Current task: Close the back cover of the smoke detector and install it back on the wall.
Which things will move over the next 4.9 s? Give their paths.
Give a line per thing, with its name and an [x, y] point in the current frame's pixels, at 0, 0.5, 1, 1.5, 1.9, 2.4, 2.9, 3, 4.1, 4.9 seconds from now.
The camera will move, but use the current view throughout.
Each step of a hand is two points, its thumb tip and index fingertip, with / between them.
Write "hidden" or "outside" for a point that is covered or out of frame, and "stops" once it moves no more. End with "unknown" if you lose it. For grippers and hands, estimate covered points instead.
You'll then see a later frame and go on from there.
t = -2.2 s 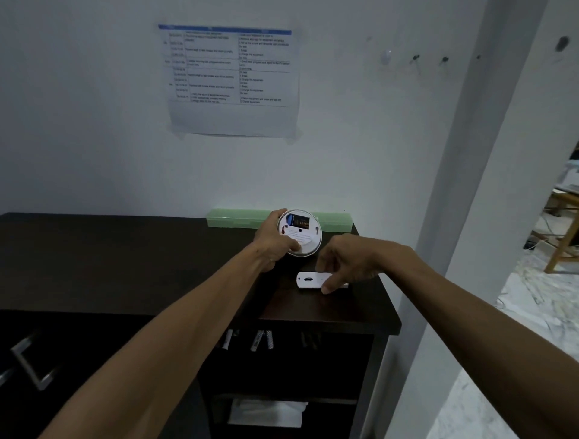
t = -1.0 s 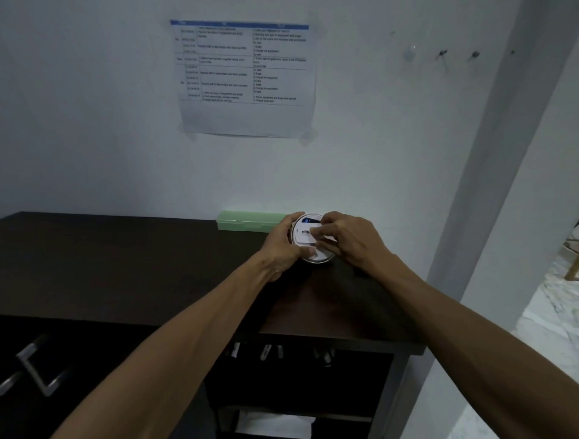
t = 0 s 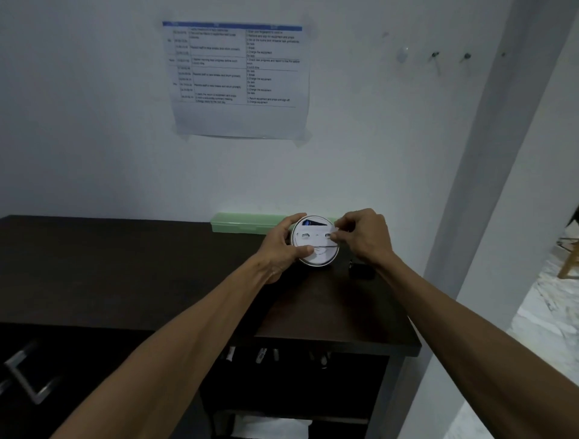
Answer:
round white smoke detector: [315, 241] [315, 239] [314, 239] [314, 219] [332, 189] [340, 169] [396, 131] [410, 122] [453, 57] [452, 57]
left hand: [312, 256]/[308, 219] [313, 254]/[306, 216] [313, 244]/[306, 215] [301, 189]/[308, 198] [318, 192]/[316, 201] [327, 164]/[325, 165] [378, 136]/[373, 122] [391, 129]/[386, 114] [434, 64]/[431, 49] [436, 63]/[429, 48]
right hand: [330, 236]/[334, 226] [329, 245]/[333, 231] [320, 257]/[333, 235] [315, 236]/[322, 215] [335, 205]/[331, 200] [360, 168]/[358, 165] [415, 135]/[413, 136] [429, 128]/[428, 127] [473, 56]/[473, 49] [474, 56]/[471, 51]

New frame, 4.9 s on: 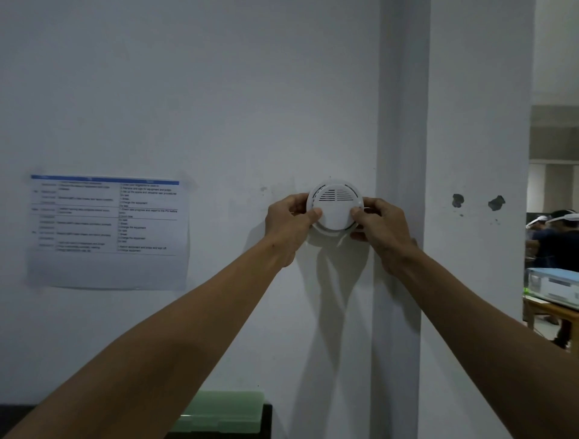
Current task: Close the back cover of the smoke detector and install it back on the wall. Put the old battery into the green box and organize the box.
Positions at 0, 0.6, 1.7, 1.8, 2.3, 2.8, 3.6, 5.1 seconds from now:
translucent green plastic box: [68, 413] [68, 413] [68, 413] [68, 413] [68, 413] [68, 413] hidden [83, 417]
left hand: [318, 213]/[313, 199] [319, 212]/[312, 196] [323, 226]/[307, 191] [323, 226]/[307, 191] [324, 227]/[314, 191] [325, 230]/[308, 192] [320, 233]/[307, 193] [74, 422]/[100, 381]
right hand: [354, 208]/[352, 202] [354, 206]/[356, 198] [362, 217]/[358, 209] [362, 216]/[357, 210] [362, 214]/[357, 211] [359, 223]/[361, 195] [356, 229]/[360, 200] [118, 426]/[127, 388]

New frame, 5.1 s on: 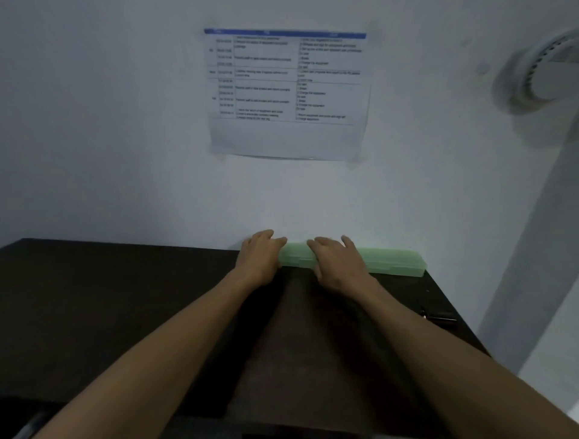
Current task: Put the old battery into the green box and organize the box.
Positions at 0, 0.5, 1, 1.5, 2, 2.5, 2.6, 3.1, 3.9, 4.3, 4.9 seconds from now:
black old battery: [439, 318] [439, 318] [439, 318] [439, 318] [439, 318] hidden hidden hidden [430, 312] [425, 308] [346, 302]
translucent green plastic box: [295, 254] [283, 254] [352, 305] [375, 330] [350, 324] [340, 325] [342, 324] [348, 324] [364, 322] [360, 323] [358, 325]
left hand: [276, 260]/[282, 235] [265, 259]/[275, 242] [314, 299]/[321, 267] [325, 318]/[334, 289] [329, 318]/[333, 285] [331, 310]/[300, 264] [330, 303]/[298, 264] [327, 317]/[293, 263] [327, 317]/[299, 276] stops
right hand: [316, 263]/[310, 240] [317, 261]/[309, 257] [380, 300]/[363, 279] [392, 324]/[379, 308] [365, 315]/[358, 301] [361, 310]/[359, 304] [360, 309]/[361, 304] [359, 295]/[359, 287] [435, 315]/[419, 298] [443, 319]/[424, 299] [359, 318]/[347, 305]

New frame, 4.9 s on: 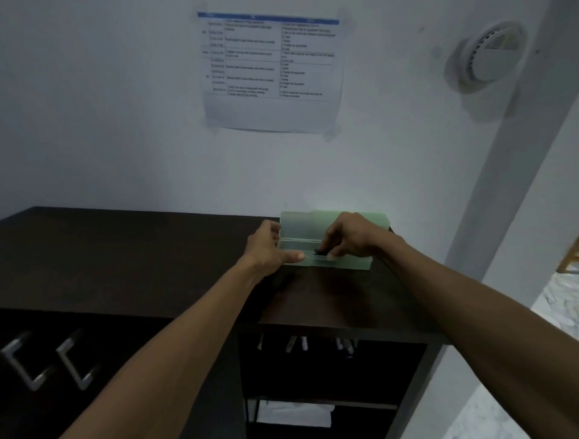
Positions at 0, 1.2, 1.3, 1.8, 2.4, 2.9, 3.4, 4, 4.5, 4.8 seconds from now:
translucent green plastic box: [324, 253] [324, 253] [325, 253] [325, 253] [317, 250] [272, 225] [276, 218] stops
left hand: [304, 257]/[283, 230] [305, 265]/[287, 238] [303, 267]/[291, 239] [295, 266]/[289, 240] [285, 259]/[283, 237] [243, 231]/[244, 216] [253, 223]/[254, 209] [249, 220]/[257, 209] stops
right hand: [330, 260]/[321, 251] [351, 248]/[357, 246] [352, 249]/[358, 246] [353, 258]/[356, 253] [348, 254]/[350, 247] [303, 230]/[302, 230] [310, 225]/[300, 223] [312, 221]/[301, 216] stops

